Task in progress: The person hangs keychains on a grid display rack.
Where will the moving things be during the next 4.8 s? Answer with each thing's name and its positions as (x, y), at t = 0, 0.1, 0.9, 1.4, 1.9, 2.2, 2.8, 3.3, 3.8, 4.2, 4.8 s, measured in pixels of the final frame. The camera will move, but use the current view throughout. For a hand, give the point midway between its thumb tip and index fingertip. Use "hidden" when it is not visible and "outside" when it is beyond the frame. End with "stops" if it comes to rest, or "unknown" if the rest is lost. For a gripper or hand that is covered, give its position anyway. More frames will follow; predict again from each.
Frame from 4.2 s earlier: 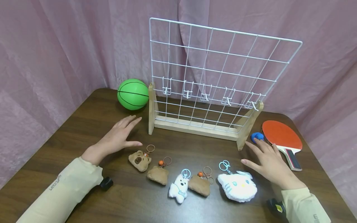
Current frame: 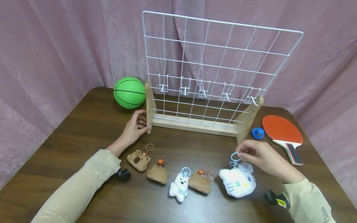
white Hello Kitty plush keychain: (238, 181) (238, 179) (237, 146) (241, 130) (247, 125) (245, 124) stops
right hand: (235, 155) (236, 154) (246, 133) (253, 113) (256, 104) (255, 104) (255, 104) (259, 103) (254, 118) (235, 136) (217, 155)

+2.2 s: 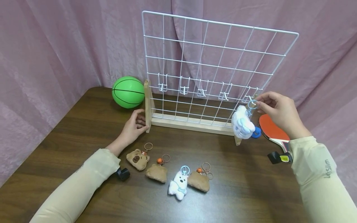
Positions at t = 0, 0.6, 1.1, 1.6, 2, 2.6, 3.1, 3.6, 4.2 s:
right hand: (253, 103) (252, 103) (257, 102) (252, 117) (233, 135) (216, 154) (207, 162) (205, 165) (206, 167)

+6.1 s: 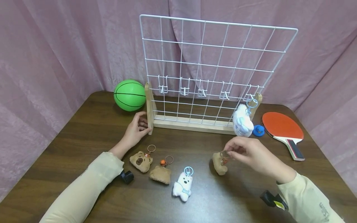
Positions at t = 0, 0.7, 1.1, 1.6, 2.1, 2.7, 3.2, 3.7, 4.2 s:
brown plush keychain with orange bead: (220, 164) (217, 135) (220, 121) (219, 117) stops
right hand: (225, 152) (229, 117) (229, 102) (229, 100) (229, 100) (234, 98) (233, 109) (222, 127) (205, 143)

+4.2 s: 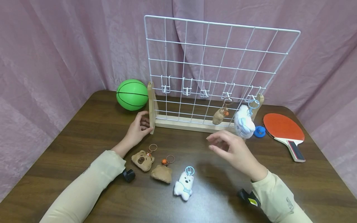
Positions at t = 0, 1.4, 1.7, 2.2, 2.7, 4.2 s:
right hand: (207, 143) (189, 169) (189, 170) (189, 170) (191, 171) (195, 160)

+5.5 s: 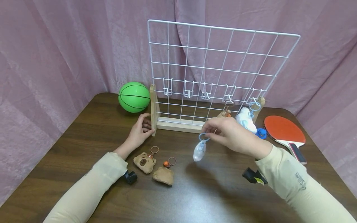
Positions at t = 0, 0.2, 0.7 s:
small white bear plush keychain: (200, 151) (204, 143) (203, 126)
right hand: (202, 135) (204, 127) (206, 109)

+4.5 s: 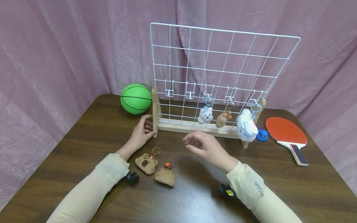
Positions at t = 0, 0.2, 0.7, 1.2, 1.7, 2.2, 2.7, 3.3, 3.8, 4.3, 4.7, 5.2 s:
brown plush keychain with orange bead: (165, 177) (165, 177) (165, 177) (165, 177) (165, 177) (164, 177) (165, 177) (165, 177) (167, 176) (178, 160) (182, 149) (188, 135)
right hand: (184, 143) (180, 148) (175, 155) (171, 159) (171, 161) (172, 162) (174, 160) (173, 159) (174, 154) (177, 146) (181, 135) (188, 117)

